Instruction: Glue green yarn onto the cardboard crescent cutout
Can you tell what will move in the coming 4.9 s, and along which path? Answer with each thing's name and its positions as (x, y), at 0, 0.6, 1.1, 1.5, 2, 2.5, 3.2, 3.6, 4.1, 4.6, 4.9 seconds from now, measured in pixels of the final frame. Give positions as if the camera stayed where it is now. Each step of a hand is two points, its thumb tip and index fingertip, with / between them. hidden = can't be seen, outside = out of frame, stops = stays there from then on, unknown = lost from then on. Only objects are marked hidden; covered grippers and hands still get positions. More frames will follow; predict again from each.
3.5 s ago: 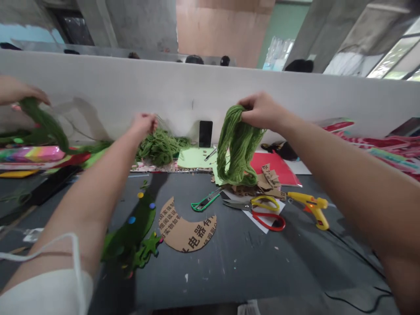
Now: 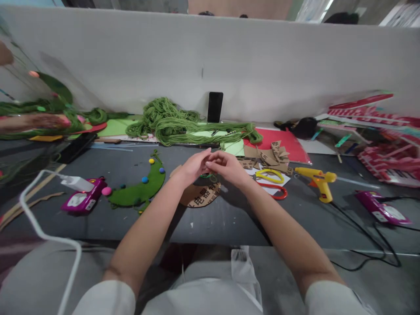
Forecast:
single green yarn strand: (210, 163) (194, 179) (211, 158) (212, 166) (211, 162) (211, 161) (217, 152) (215, 154) (222, 149) (213, 160) (213, 157)
left hand: (214, 150)/(216, 160) (195, 149)/(195, 151) (209, 159)/(211, 163) (204, 156)/(205, 160) (209, 160)/(209, 159) (202, 157)/(201, 159) (193, 152)/(193, 154) (196, 150)/(199, 157) (203, 155)/(204, 161) (210, 161)/(211, 169) (204, 156)/(204, 164)
right hand: (206, 165)/(210, 164) (202, 206)/(199, 204) (214, 157)/(212, 160) (214, 161)/(219, 170) (212, 164)/(211, 169) (221, 158)/(219, 161) (250, 143)/(252, 151) (229, 161)/(232, 168) (251, 143)/(250, 145) (210, 167)/(212, 171) (216, 165)/(219, 168)

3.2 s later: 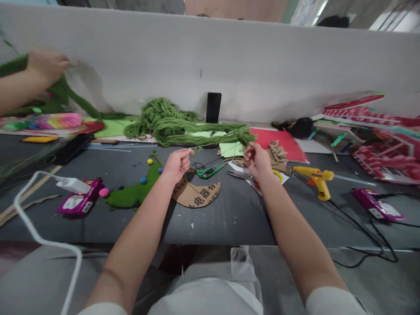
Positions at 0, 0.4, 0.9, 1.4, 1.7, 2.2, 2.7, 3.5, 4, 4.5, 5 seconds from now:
single green yarn strand: (217, 151) (214, 153) (221, 148) (212, 159) (212, 156) (217, 151) (215, 149) (212, 151) (219, 146) (213, 152) (214, 154)
left hand: (192, 151)/(192, 153) (195, 149)/(199, 156) (202, 154)/(204, 159) (210, 160)/(211, 168) (204, 155)/(204, 163) (192, 150)/(192, 156) (201, 154)/(199, 161) (198, 152)/(196, 159) (196, 151)/(193, 157) (206, 155)/(203, 164) (209, 157)/(204, 166)
right hand: (249, 142)/(251, 150) (228, 160)/(231, 167) (250, 141)/(249, 144) (210, 166)/(212, 170) (216, 164)/(218, 167) (250, 144)/(251, 147) unknown

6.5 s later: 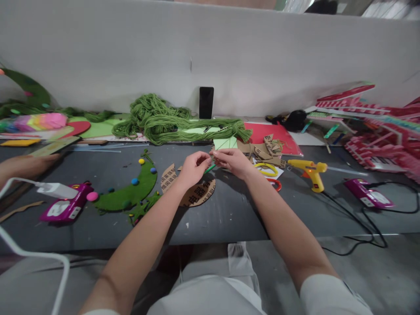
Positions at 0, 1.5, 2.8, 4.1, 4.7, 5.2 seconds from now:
right hand: (213, 154)/(211, 157) (214, 161)/(214, 164) (211, 155)/(214, 161) (211, 161)/(212, 162) stops

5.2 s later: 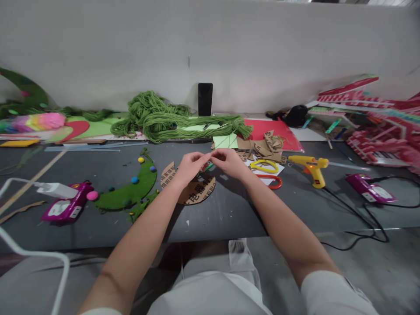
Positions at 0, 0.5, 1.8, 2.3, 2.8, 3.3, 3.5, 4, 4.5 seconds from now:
single green yarn strand: (211, 155) (209, 156) (205, 153) (205, 153) (205, 153) (204, 155) (204, 155) (207, 150) (205, 148)
red and yellow scissors: (264, 171) (264, 171) (264, 171) (264, 171) (264, 171) (264, 171) (264, 171) (264, 171) (255, 172)
left hand: (210, 156)/(209, 164) (206, 157)/(208, 161) (204, 153)/(204, 160) (202, 154)/(202, 162) (203, 156)/(206, 157) (201, 159)/(203, 159) (201, 159)/(203, 160) (200, 155)/(200, 159) (200, 156)/(200, 159)
right hand: (210, 159)/(209, 160) (213, 159)/(211, 160) (206, 152)/(206, 156) (208, 154)/(207, 155) (206, 156)/(205, 157) (207, 160)/(203, 159) (208, 158)/(204, 159) (233, 156)/(232, 156) (265, 174)/(260, 168)

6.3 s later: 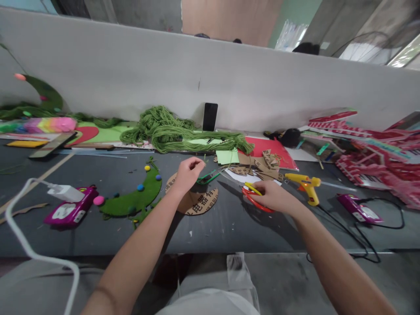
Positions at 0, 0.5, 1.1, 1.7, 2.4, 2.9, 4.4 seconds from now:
single green yarn strand: (209, 161) (221, 175) (220, 174) (200, 164) hidden hidden hidden
cardboard crescent cutout: (196, 203) (196, 203) (196, 203) (196, 203) (192, 172) (189, 172) (183, 165)
yellow hot glue gun: (306, 186) (306, 186) (306, 186) (306, 186) (306, 186) (306, 186) (237, 182)
left hand: (204, 163)/(204, 168) (223, 183)/(221, 186) (221, 183)/(218, 186) (195, 167)/(194, 172) (179, 188)/(178, 188) (189, 180)/(184, 191) (182, 173)/(180, 183)
right hand: (245, 195)/(251, 197) (222, 177)/(221, 180) (225, 172)/(226, 178) (231, 173)/(230, 172) (199, 189)/(204, 186) (305, 190)/(316, 193) (229, 191)/(229, 194)

